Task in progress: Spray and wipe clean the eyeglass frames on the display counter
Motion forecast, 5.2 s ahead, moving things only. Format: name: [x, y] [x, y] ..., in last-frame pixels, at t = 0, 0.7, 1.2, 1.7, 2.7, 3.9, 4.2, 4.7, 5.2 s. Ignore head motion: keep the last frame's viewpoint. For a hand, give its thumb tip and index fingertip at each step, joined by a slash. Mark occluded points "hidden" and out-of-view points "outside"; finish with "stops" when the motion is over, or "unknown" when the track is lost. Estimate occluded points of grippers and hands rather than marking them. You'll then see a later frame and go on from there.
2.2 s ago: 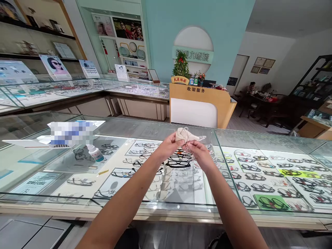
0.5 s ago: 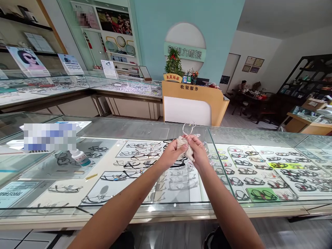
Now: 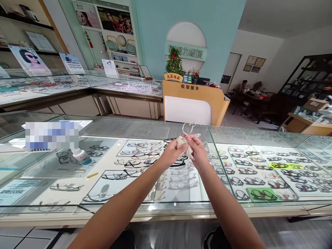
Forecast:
beige cleaning cloth: [183, 145] [180, 149] [198, 187] [191, 185] stops
clear-framed eyeglasses: [188, 135] [203, 129] [203, 128] [189, 114] [182, 93] [183, 99] stops
left hand: [189, 144]/[189, 140] [183, 139]/[182, 145] [204, 189]/[206, 180] [184, 132]/[175, 114] [171, 100]/[159, 86] [178, 104]/[164, 91] [179, 104]/[167, 92] [179, 103]/[166, 92] [178, 104]/[164, 89]
right hand: [188, 137]/[187, 137] [207, 130]/[204, 131] [206, 130]/[204, 131] [202, 115]/[201, 121] [195, 111]/[209, 87] [194, 108]/[200, 98] [194, 105]/[203, 95] [193, 105]/[202, 94] [193, 106]/[199, 94]

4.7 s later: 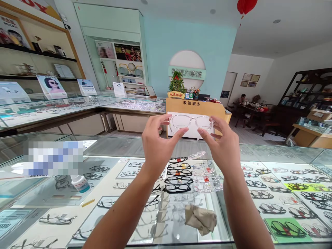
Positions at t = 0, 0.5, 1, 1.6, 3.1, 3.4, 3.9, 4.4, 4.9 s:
clear-framed eyeglasses: [190, 122] [189, 122] [190, 120] [188, 122] [188, 119] [187, 119] [188, 120] [188, 121] [188, 130]
left hand: [186, 127]/[173, 117] [186, 128]/[171, 116] [184, 126]/[169, 113] [185, 132]/[167, 118] [183, 126]/[169, 112] [182, 126]/[165, 112] [183, 127]/[169, 112] [183, 127]/[170, 112] [189, 136]/[187, 119]
right hand: [200, 129]/[208, 116] [200, 130]/[204, 117] [197, 129]/[208, 111] [196, 129]/[203, 111] [195, 128]/[206, 110] [207, 122]/[210, 109] [211, 119]/[201, 117] [212, 120]/[202, 118] [195, 133]/[194, 136]

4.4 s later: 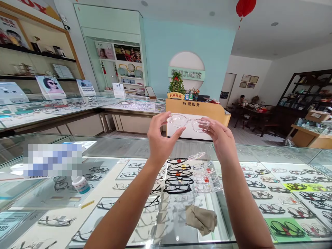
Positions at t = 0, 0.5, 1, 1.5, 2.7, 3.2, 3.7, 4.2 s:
clear-framed eyeglasses: [189, 122] [188, 130] [192, 133] [193, 133] [206, 158] stops
left hand: [184, 128]/[171, 113] [190, 137]/[188, 120] [193, 138]/[183, 114] [196, 134]/[196, 134] [203, 156]/[203, 157] [204, 159]/[204, 159] [204, 155]/[202, 155] [201, 154]/[200, 153]
right hand: [213, 121]/[202, 119] [196, 134]/[195, 137] [197, 134]/[194, 136] [195, 134]/[192, 132] [227, 154]/[231, 159] [227, 154]/[229, 159] stops

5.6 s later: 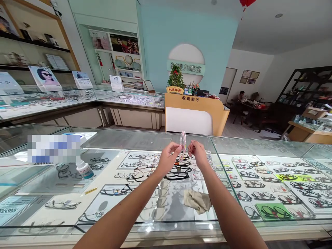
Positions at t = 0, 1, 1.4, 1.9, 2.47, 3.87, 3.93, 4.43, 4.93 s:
clear pinkish eyeglasses: [183, 143] [181, 139] [180, 139] [183, 140] [181, 139] [191, 142] [191, 141] [200, 141] [199, 138]
small spray bottle of blue cleaner: [85, 169] [85, 169] [85, 169] [85, 169] [85, 169] [85, 169] [85, 169] [87, 169] [119, 161]
left hand: [182, 146]/[181, 149] [177, 143]/[178, 143] [177, 144]/[177, 145] [180, 146]/[180, 146] [178, 144]/[177, 144] [158, 144]/[158, 139] [139, 146]/[138, 141] [97, 169]/[89, 167] unknown
right hand: [191, 141]/[193, 149] [195, 142]/[194, 143] [198, 142]/[199, 139] [185, 148]/[187, 148] [190, 146]/[191, 144] [184, 151]/[184, 146] [185, 150]/[184, 146] [192, 145]/[189, 142] [192, 144]/[188, 141]

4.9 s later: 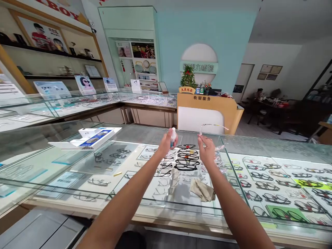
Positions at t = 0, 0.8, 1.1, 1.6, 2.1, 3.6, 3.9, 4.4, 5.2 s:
beige cleaning cloth: [202, 190] [202, 190] [202, 190] [202, 190] [202, 190] [202, 190] [202, 190] [208, 191] [192, 154]
clear pinkish eyeglasses: [206, 133] [189, 136] [185, 138] [184, 138] [196, 134] [203, 136] [205, 135] [206, 133] [208, 133]
small spray bottle of blue cleaner: [138, 150] [177, 142] [177, 143] [177, 142] [179, 145] [128, 154] [129, 153] stops
right hand: [200, 139]/[197, 136] [190, 143]/[184, 145] [187, 144]/[181, 146] [186, 145]/[180, 147] [196, 138]/[191, 138] [202, 138]/[197, 138] [204, 137]/[199, 137] [206, 137]/[201, 137] [207, 135]/[202, 135]

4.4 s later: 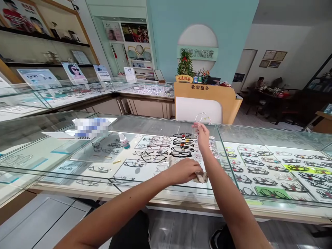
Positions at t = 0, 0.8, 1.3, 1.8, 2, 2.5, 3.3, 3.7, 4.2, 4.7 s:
beige cleaning cloth: [200, 175] [185, 142] [181, 123] [181, 124] [182, 124] [180, 127] stops
clear pinkish eyeglasses: [200, 122] [202, 122] [192, 121] [184, 124] [184, 125] [182, 126] [180, 127] stops
left hand: [196, 176]/[201, 176] [184, 129]/[183, 134] [179, 119]/[175, 121] [177, 123]/[175, 124] [175, 122]/[177, 125] [180, 126]/[177, 130] [177, 123]/[179, 127] stops
right hand: [199, 125]/[194, 125] [200, 123]/[195, 123] [193, 124]/[188, 126] [183, 129]/[179, 133] [182, 129]/[178, 133] [180, 132]/[176, 136] [181, 131]/[176, 134] [177, 133]/[173, 138] stops

